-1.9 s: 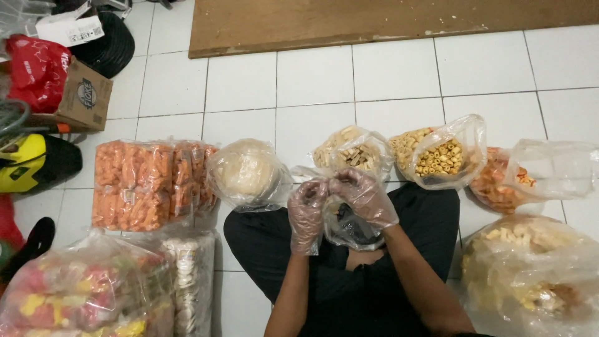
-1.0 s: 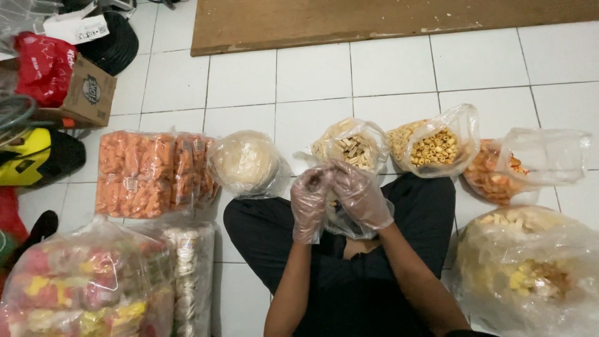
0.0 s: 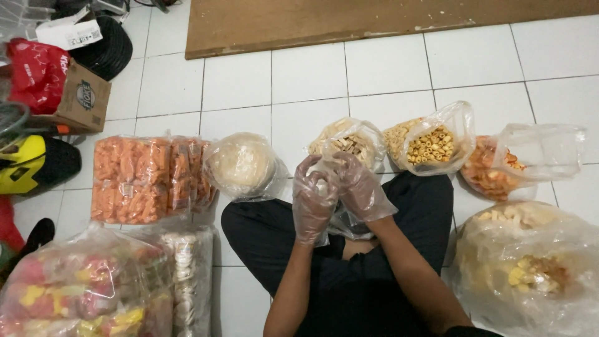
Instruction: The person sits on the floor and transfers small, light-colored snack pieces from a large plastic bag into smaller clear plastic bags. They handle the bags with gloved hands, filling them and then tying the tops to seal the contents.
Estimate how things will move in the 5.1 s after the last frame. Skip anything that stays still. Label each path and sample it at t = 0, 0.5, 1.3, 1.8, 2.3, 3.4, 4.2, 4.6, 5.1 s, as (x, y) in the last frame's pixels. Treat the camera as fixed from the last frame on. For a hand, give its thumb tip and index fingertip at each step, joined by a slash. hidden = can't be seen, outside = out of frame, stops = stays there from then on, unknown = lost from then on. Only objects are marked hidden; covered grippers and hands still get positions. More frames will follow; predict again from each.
small clear plastic bag: (326, 174) (328, 174) (323, 180) (323, 188) (326, 187) (326, 187) (326, 190) (325, 189) (322, 186)
left hand: (338, 184)/(330, 166) (321, 180)/(318, 160) (334, 186)/(293, 155) (304, 176)/(314, 172) (323, 185)/(321, 172) (319, 182)/(321, 179) (320, 186)/(323, 181) (313, 185)/(325, 178) (321, 190)/(325, 177)
right hand: (340, 175)/(338, 179) (333, 182)/(339, 167) (344, 189)/(337, 177) (329, 194)/(326, 184) (331, 200)/(333, 193) (337, 196)/(339, 195) (325, 203)/(326, 200) (327, 200)/(328, 197) (320, 197)/(320, 193)

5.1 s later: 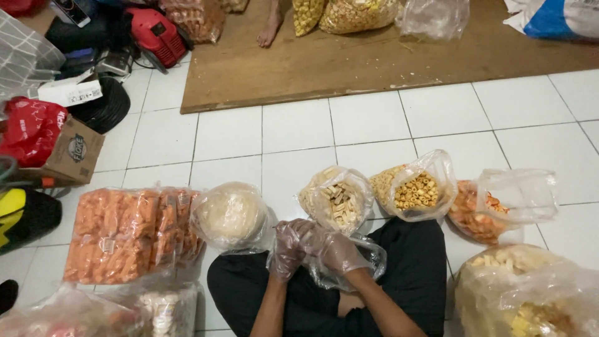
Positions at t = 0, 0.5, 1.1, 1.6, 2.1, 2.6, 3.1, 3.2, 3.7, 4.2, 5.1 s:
small clear plastic bag: (311, 238) (312, 233) (310, 237) (305, 233) (298, 217) (297, 217) (299, 219) (300, 221) (298, 219) (297, 220) (309, 208)
left hand: (311, 242)/(314, 228) (316, 236)/(298, 208) (306, 237)/(307, 223) (304, 226)/(297, 215) (290, 202)/(286, 211) (293, 202)/(281, 213) (294, 205)/(289, 217) (295, 207)/(288, 217) (307, 215)/(301, 206) (304, 217)/(298, 205) (322, 212)/(312, 197)
right hand: (309, 249)/(310, 245) (315, 246)/(315, 240) (321, 245)/(318, 241) (337, 205)/(338, 218) (328, 205)/(333, 208) (336, 203)/(343, 200) (339, 198)/(340, 198) (339, 209)/(340, 201) (345, 197)/(339, 194) (342, 211)/(333, 200) (321, 194)/(321, 183)

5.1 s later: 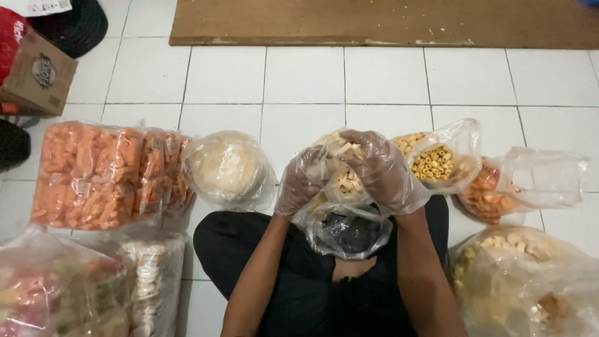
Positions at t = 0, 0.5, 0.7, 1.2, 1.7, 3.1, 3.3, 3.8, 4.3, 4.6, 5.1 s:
small clear plastic bag: (319, 168) (322, 169) (320, 168) (320, 165) (319, 165) (321, 173) (318, 171) (312, 164) (315, 190) (316, 194) (310, 187)
left hand: (334, 174)/(325, 156) (329, 175)/(314, 156) (332, 177)/(320, 157) (334, 169)/(327, 163) (336, 167)/(325, 164) (338, 175)/(328, 158) (335, 174)/(324, 156) (328, 172)/(321, 154) (326, 198)/(318, 178) (323, 198)/(314, 179) (315, 188)/(307, 178)
right hand: (340, 153)/(342, 140) (333, 151)/(336, 136) (331, 148)/(335, 136) (317, 148)/(324, 143) (314, 143)/(329, 144) (331, 155)/(328, 140) (343, 151)/(326, 140) (322, 164)/(306, 142) (315, 211)/(311, 183) (328, 208)/(334, 200) (356, 179)/(356, 179)

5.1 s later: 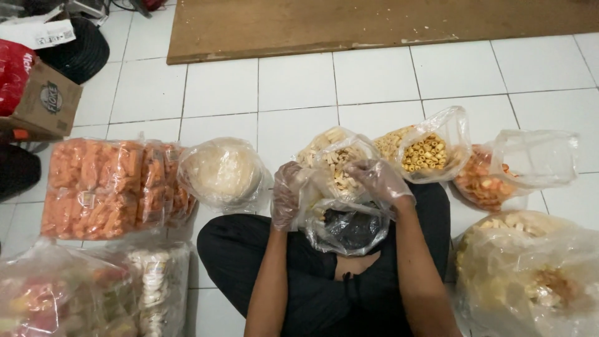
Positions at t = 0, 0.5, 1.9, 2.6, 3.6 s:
small clear plastic bag: (305, 183) (296, 174) (303, 176) (303, 176) (302, 172)
large plastic bag of pale snack sticks: (338, 161) (329, 159) (326, 164) stops
right hand: (346, 169)/(347, 170) (331, 183)/(331, 180) (309, 172)/(315, 163) (313, 179)/(319, 170) (312, 163)/(303, 151)

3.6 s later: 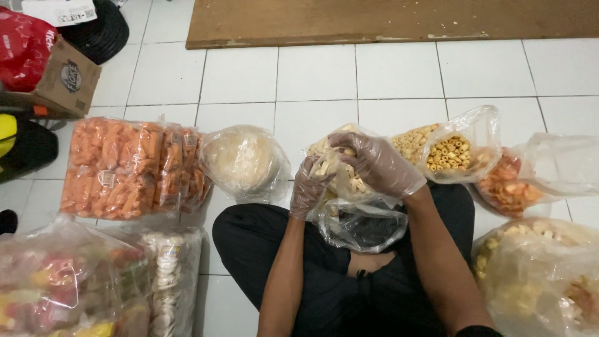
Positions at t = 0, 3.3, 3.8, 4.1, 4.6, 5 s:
right hand: (341, 157)/(332, 144) (331, 221)/(330, 219) (342, 236)/(344, 232) (399, 193)/(407, 174) (349, 185)/(343, 178) (337, 181)/(336, 176)

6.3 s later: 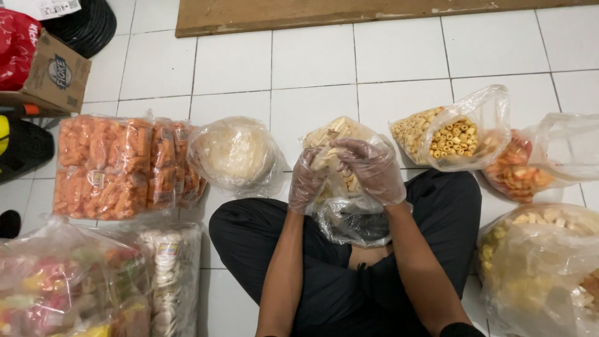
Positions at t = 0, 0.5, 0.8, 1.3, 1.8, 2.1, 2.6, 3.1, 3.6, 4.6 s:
small clear plastic bag: (322, 158) (320, 160) (318, 162) (318, 157) (298, 155) (307, 157) (312, 155) (317, 162) (320, 159) (323, 160)
left hand: (334, 168)/(324, 154) (340, 174)/(326, 156) (339, 169)/(321, 150) (333, 165)/(318, 141) (303, 157)/(282, 162) (323, 156)/(314, 139) (329, 156)/(320, 141) (328, 161)/(311, 147) (329, 164)/(314, 146) (328, 162)/(320, 148)
right hand: (338, 156)/(338, 143) (333, 171)/(334, 161) (324, 185)/(347, 176) (328, 170)/(333, 167) (348, 177)/(351, 173) (343, 175)/(352, 179) (340, 178)/(346, 179) (346, 170)/(350, 172) (353, 177)/(360, 181) (349, 159)/(348, 157)

